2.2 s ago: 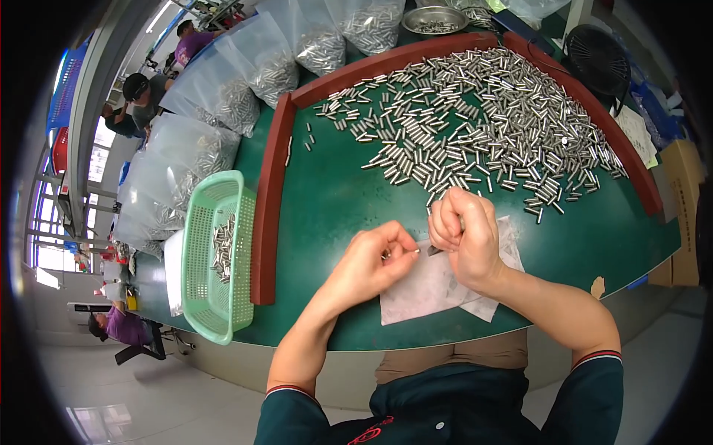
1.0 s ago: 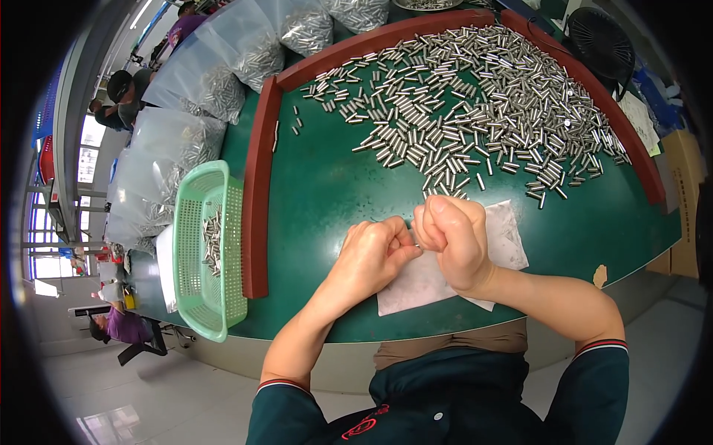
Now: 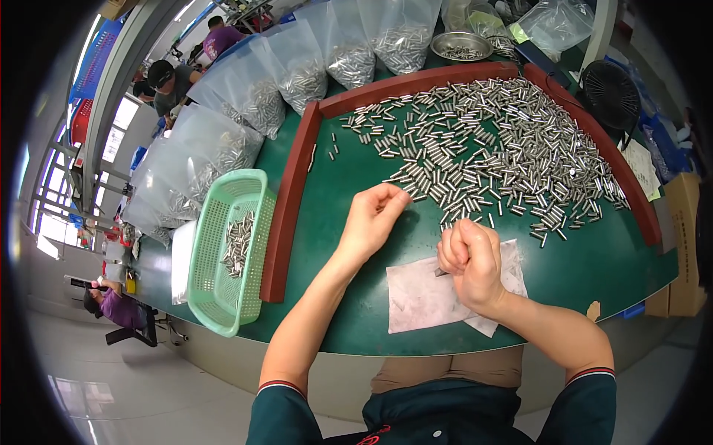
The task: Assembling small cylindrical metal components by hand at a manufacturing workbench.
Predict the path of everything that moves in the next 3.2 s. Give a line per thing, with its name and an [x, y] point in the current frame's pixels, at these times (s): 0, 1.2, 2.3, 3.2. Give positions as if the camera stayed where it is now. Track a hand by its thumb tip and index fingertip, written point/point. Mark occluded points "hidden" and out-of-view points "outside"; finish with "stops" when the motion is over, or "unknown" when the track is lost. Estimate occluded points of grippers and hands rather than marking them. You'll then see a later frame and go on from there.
small metal cylinder: [409, 198] [409, 217] [427, 268] [430, 267]
left hand: [403, 192]/[404, 201] [404, 220]/[411, 214] [426, 276]/[414, 268] [422, 275]/[410, 269]

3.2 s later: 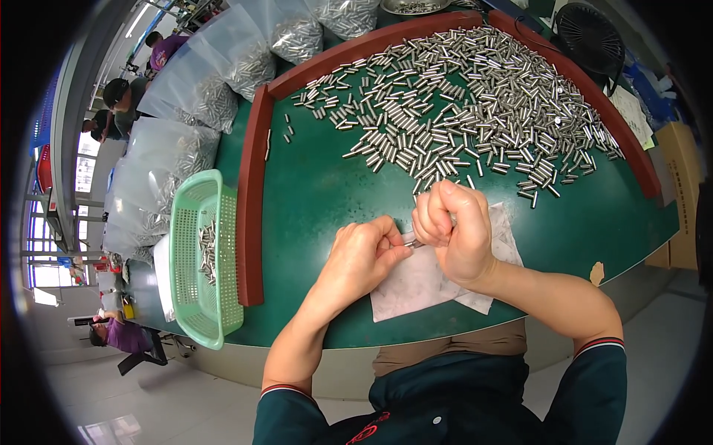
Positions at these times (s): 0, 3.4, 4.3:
small metal cylinder: [408, 244] [385, 204] [408, 248]
left hand: [401, 253]/[386, 249] [381, 207]/[383, 210] [402, 253]/[387, 251]

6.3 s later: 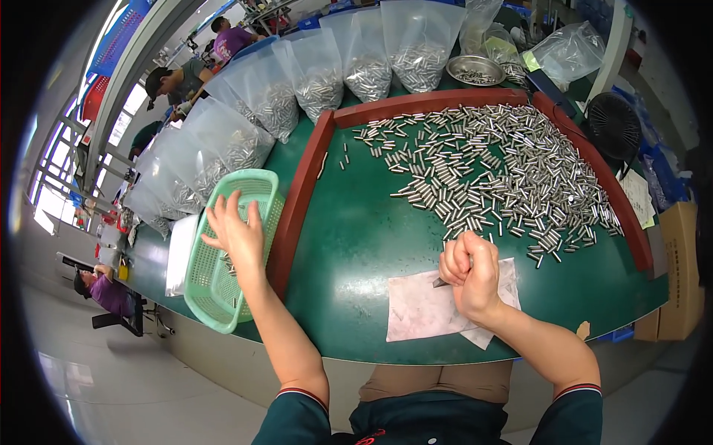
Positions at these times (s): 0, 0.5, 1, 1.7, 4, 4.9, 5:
handful of metal cylinders: hidden [418, 199] [411, 206] [402, 214] [403, 224] [397, 223] [392, 224]
left hand: [244, 206]/[232, 197] [419, 208]/[417, 194] [414, 218]/[408, 215] [393, 219]/[387, 216] [399, 223]/[407, 222] [384, 217]/[406, 217] [381, 215]/[403, 217]

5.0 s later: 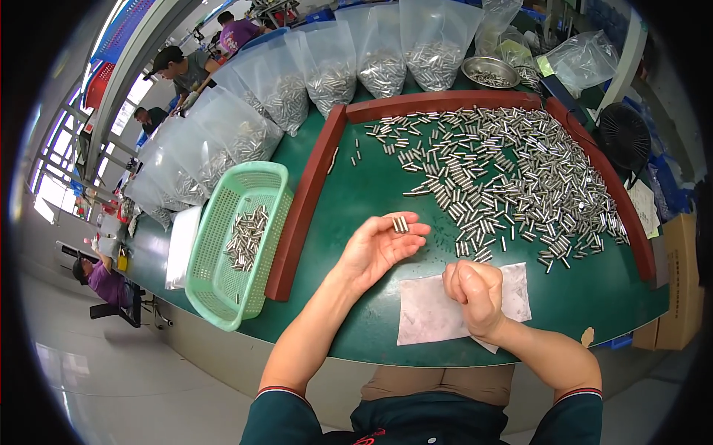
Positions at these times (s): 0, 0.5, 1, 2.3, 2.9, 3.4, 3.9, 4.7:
small metal cylinder: [410, 194] [409, 193] [400, 215] [380, 209] [397, 207] [402, 212] [401, 213] [437, 263]
left hand: [388, 215]/[411, 218] [408, 199]/[401, 194] [389, 213]/[393, 211] [359, 207]/[360, 206] [387, 211]/[391, 211] [393, 213]/[402, 209] [394, 212]/[405, 214] [431, 266]/[427, 264]

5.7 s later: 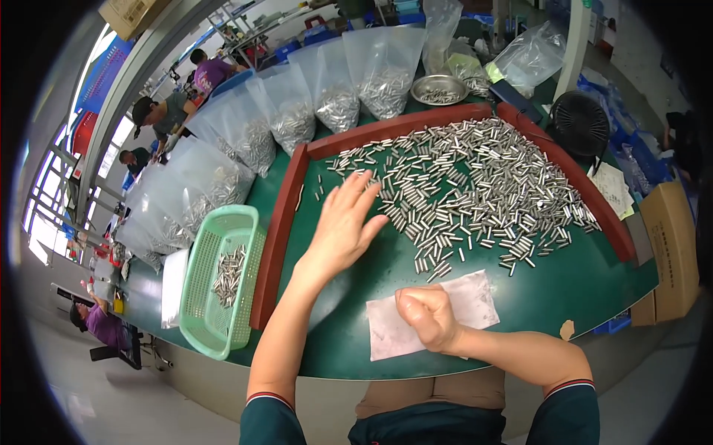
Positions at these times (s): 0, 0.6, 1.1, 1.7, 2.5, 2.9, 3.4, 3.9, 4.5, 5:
left hand: [379, 219]/[374, 186] [402, 184]/[411, 161] [370, 251]/[396, 234] [341, 282]/[352, 274] [269, 420]/[263, 423] [272, 368]/[257, 359] [329, 308]/[302, 285] [320, 310]/[293, 291] [325, 318]/[308, 300] [538, 230]/[541, 206]

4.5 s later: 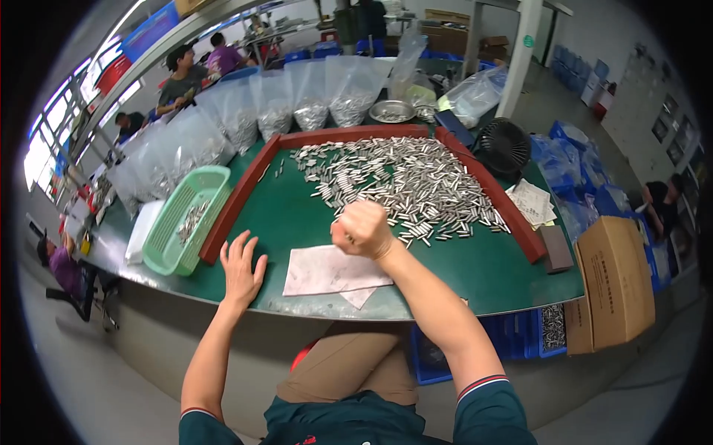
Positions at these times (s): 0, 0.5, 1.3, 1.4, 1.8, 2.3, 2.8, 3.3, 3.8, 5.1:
left hand: [260, 260]/[252, 241] [442, 219]/[447, 200] [363, 205]/[365, 187] [347, 213]/[349, 191] [331, 208]/[333, 189] [273, 226]/[264, 199] [331, 222]/[320, 186] [356, 216]/[353, 186] [330, 232]/[328, 200] [314, 271]/[316, 263]
right hand: [334, 226]/[350, 232] [500, 169]/[491, 182] [430, 163]/[434, 177] [414, 167]/[419, 180] [386, 188]/[396, 200] [374, 195]/[385, 204] [375, 199]/[385, 208] [371, 198]/[380, 206] [370, 202]/[378, 210] [344, 215]/[347, 241]

